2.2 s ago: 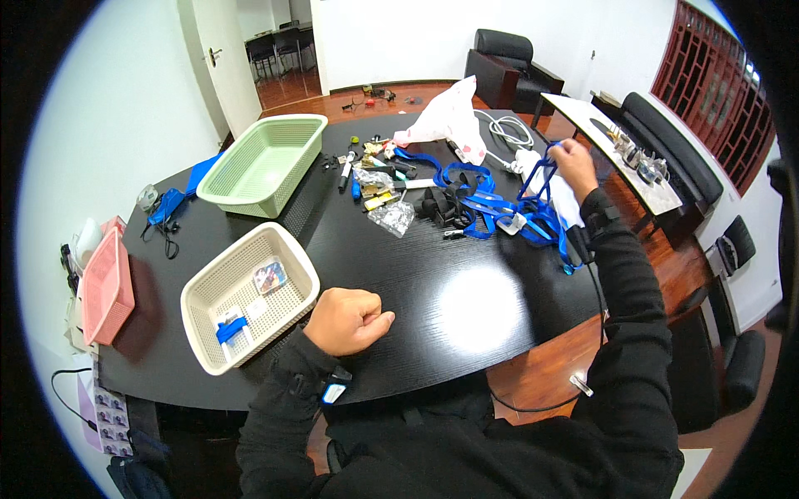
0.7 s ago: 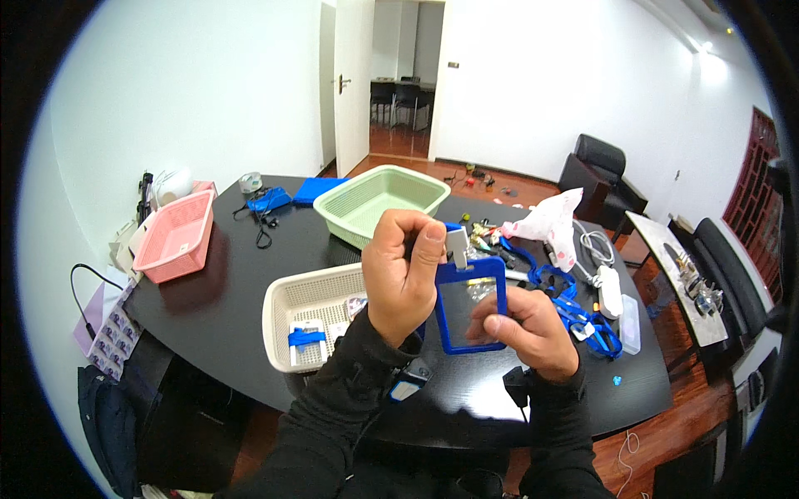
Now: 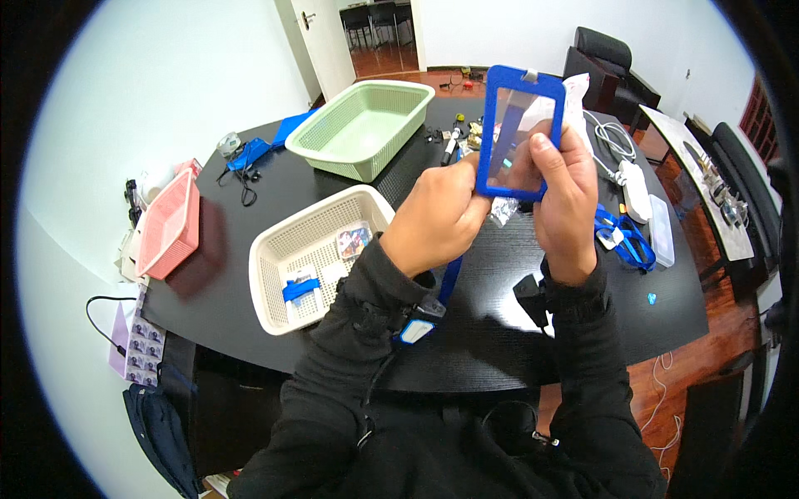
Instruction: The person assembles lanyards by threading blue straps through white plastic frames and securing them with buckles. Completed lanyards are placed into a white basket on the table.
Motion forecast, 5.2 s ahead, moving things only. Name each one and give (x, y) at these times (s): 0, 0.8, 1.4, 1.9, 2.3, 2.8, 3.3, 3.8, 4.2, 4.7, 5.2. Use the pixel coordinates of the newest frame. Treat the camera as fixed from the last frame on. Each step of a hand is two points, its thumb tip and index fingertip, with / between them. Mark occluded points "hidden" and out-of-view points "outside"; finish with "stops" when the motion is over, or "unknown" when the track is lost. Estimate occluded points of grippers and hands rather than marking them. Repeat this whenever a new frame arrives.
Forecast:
blue badge holder with blue lanyard: (521, 133) (489, 272) (513, 231) (522, 161) (493, 160) (517, 141) (496, 155) (511, 168) (479, 202) (562, 203) (549, 204)
left hand: (490, 184)/(491, 179) (452, 179)/(456, 176) (456, 178)/(465, 129) (508, 206)/(497, 148) (488, 183)/(469, 143) (503, 184)/(472, 116) (467, 168)/(467, 146) (486, 166)/(497, 152) (458, 151)/(463, 138) (499, 215)/(500, 148) (534, 221)/(539, 196)
right hand: (539, 136)/(529, 132) (509, 253)/(493, 237) (513, 207)/(533, 210) (547, 136)/(544, 154) (516, 148)/(515, 156) (530, 136)/(506, 141) (506, 149)/(484, 145) (525, 158)/(518, 134) (501, 198)/(497, 164) (581, 171)/(551, 156) (568, 151)/(544, 138)

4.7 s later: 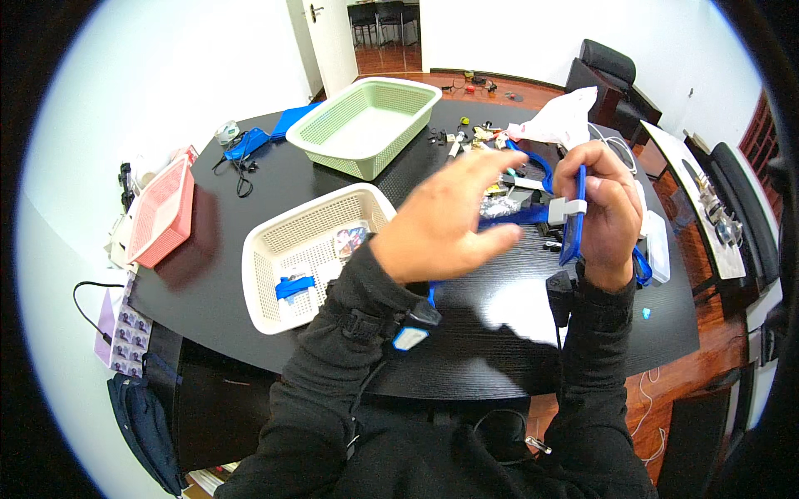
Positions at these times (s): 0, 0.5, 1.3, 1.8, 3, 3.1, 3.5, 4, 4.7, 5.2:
blue badge holder with blue lanyard: (574, 216) (561, 216) (544, 219) (538, 199) (550, 198) (529, 184) (543, 143) (507, 219) (503, 249) (521, 181)
left hand: (510, 223)/(515, 155) (546, 232)/(551, 207) (530, 196)/(530, 177) (525, 210)/(528, 180) (556, 255)/(546, 209) (553, 244)/(543, 211) (519, 187)/(514, 227) (416, 126)/(478, 146) (380, 105)/(491, 111) (505, 208)/(525, 153)
right hand: (595, 185)/(566, 168) (583, 164)/(561, 149) (579, 156)/(559, 144) (585, 147)/(567, 142) (596, 145)/(579, 144) (595, 143)/(580, 139) (567, 158)/(571, 143) (520, 222)/(524, 204) (526, 246)/(538, 236) (550, 168)/(549, 151)

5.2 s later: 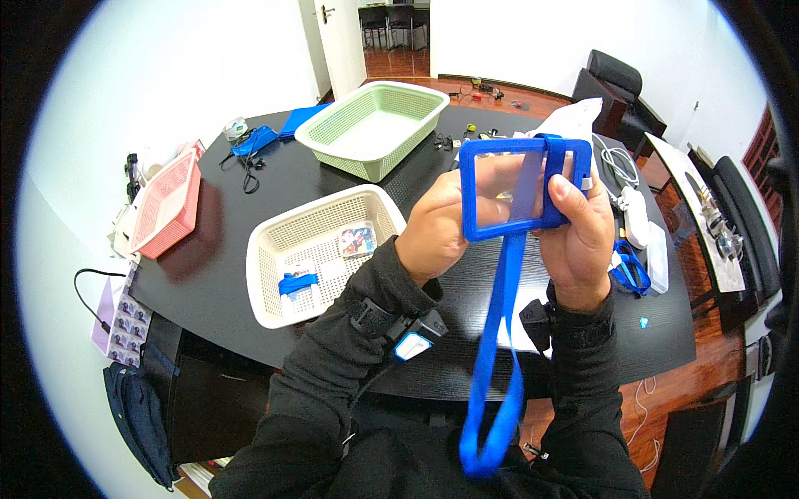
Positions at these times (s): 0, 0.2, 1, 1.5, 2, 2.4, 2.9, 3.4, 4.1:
blue badge holder with blue lanyard: (524, 187) (532, 173) (535, 165) (502, 210) (503, 221) (527, 166) (541, 154) (512, 190) (498, 199)
left hand: (508, 212)/(529, 160) (511, 198)/(532, 165) (521, 216)/(520, 267) (448, 141)/(490, 158) (471, 166)/(513, 161) (523, 202)/(521, 194) (536, 233)/(533, 214) (498, 203)/(512, 178) (476, 200)/(482, 164)
right hand: (552, 175)/(552, 159) (564, 168)/(564, 155) (543, 182)/(556, 169) (512, 224)/(526, 204) (529, 218)/(534, 197) (558, 170)/(557, 146) (554, 162)/(559, 157) (516, 194)/(516, 157) (500, 196)/(502, 179)

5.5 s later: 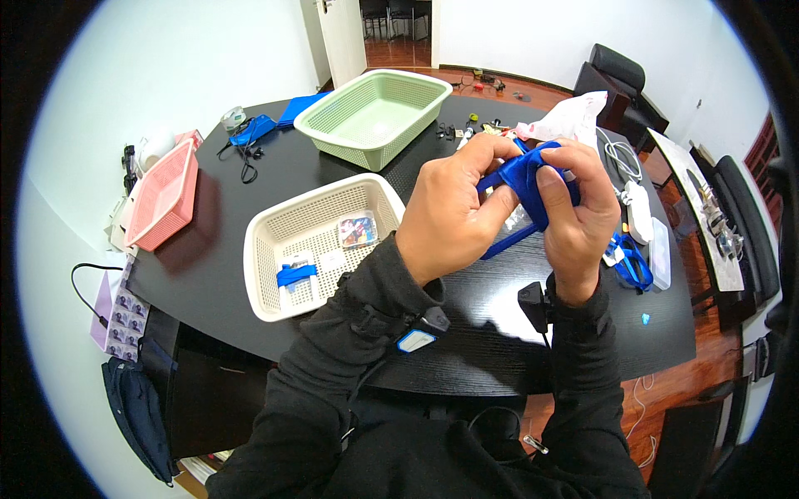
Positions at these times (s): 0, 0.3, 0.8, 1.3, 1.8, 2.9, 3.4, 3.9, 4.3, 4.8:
blue badge holder with blue lanyard: (524, 193) (522, 189) (532, 181) (530, 171) (553, 161) (545, 177) (552, 162) (547, 168) (526, 153) (524, 159)
left hand: (511, 190)/(516, 158) (512, 180)/(513, 153) (516, 175)/(507, 151) (511, 175)/(501, 146) (519, 185)/(509, 153) (524, 196)/(492, 169) (519, 191)/(489, 144) (496, 169)/(482, 146) (507, 189)/(515, 158) (500, 170)/(495, 153)
right hand: (542, 173)/(543, 155) (538, 173)/(536, 156) (537, 169)/(543, 158) (525, 176)/(536, 155) (536, 177)/(541, 168) (547, 186)/(554, 179) (510, 210)/(532, 174) (515, 195)/(522, 175) (528, 176)/(527, 168) (553, 165)/(565, 123)

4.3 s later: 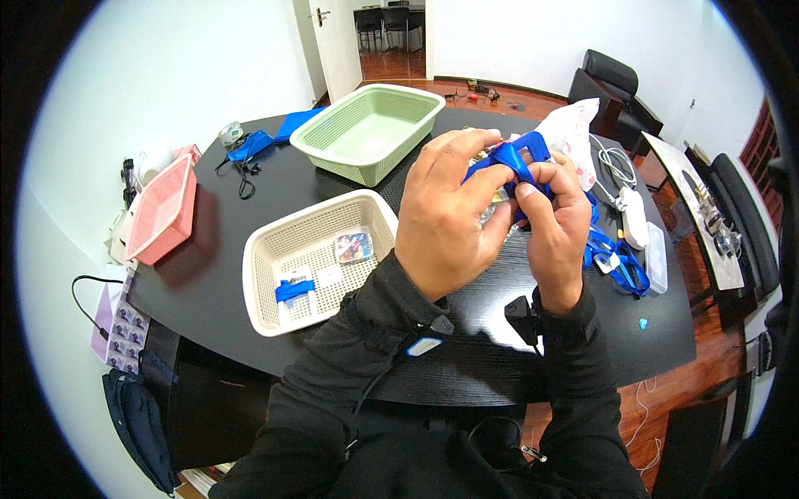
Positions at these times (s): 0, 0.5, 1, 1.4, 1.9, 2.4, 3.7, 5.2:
blue badge holder with blue lanyard: (506, 175) (513, 178) (504, 182) (465, 187) (313, 266) (291, 294) stops
white badge holder with blue lanyard: (621, 267) (621, 267) (621, 267) (621, 267) hidden hidden (615, 265) (451, 227)
left hand: (498, 203)/(504, 173) (489, 185)/(484, 169) (477, 171)/(470, 160) (536, 217)/(524, 191) (598, 353)/(615, 293) (556, 369)/(553, 294) (406, 190)/(383, 205) (552, 240)/(538, 201)
right hand: (518, 190)/(517, 181) (543, 178)/(554, 135) (541, 187)/(552, 139) (526, 175)/(531, 143) (330, 233)/(319, 219) (314, 275)/(295, 258) (614, 250)/(618, 246) (501, 153)/(492, 136)

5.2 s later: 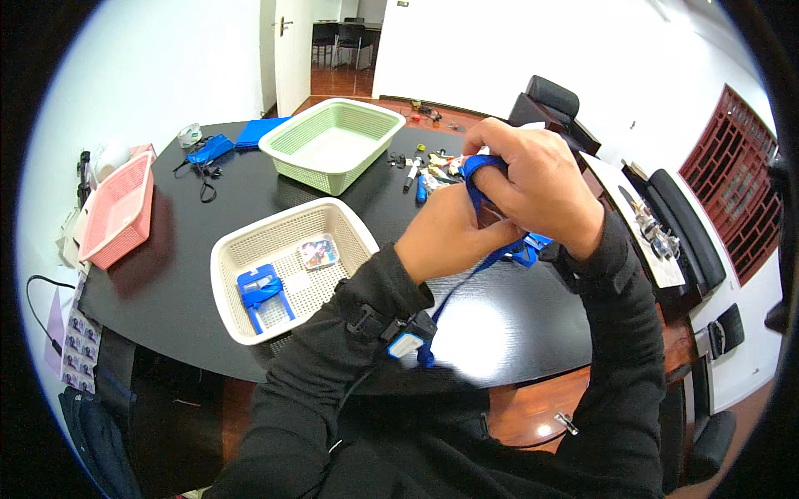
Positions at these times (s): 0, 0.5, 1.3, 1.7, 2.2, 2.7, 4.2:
white badge holder with blue lanyard: (496, 200) (507, 170) (514, 151) (501, 156) (503, 159) (512, 165) (502, 189)
left hand: (522, 231)/(506, 203) (460, 179)/(462, 174) (489, 195)/(472, 164) (471, 173)/(467, 176) (474, 176)/(469, 186) (486, 193)/(463, 169) (457, 166)/(461, 160)
right hand: (486, 163)/(479, 150) (496, 178)/(488, 109) (498, 180)/(502, 171) (478, 186)/(487, 180) (480, 190)/(490, 182) (507, 184)/(509, 172) (495, 194)/(492, 187)

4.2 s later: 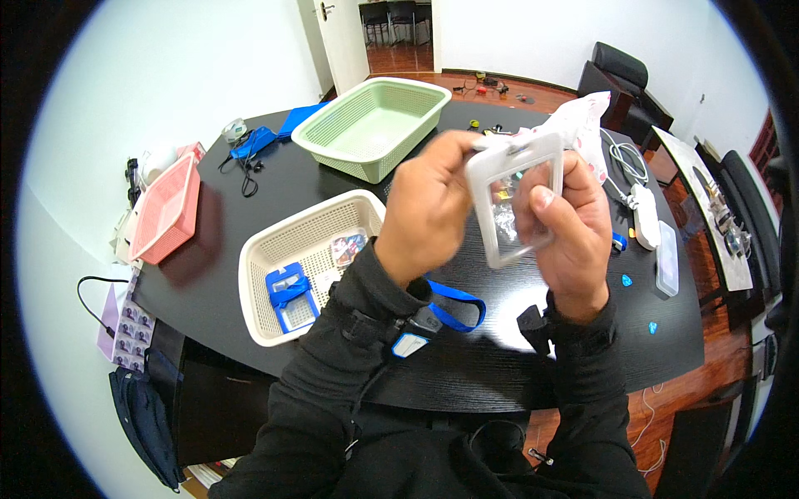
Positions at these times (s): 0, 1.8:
white badge holder with blue lanyard: (516, 200) (551, 190)
left hand: (479, 155)/(489, 146) (552, 227)/(530, 161)
right hand: (530, 194)/(528, 182) (576, 186)/(569, 155)

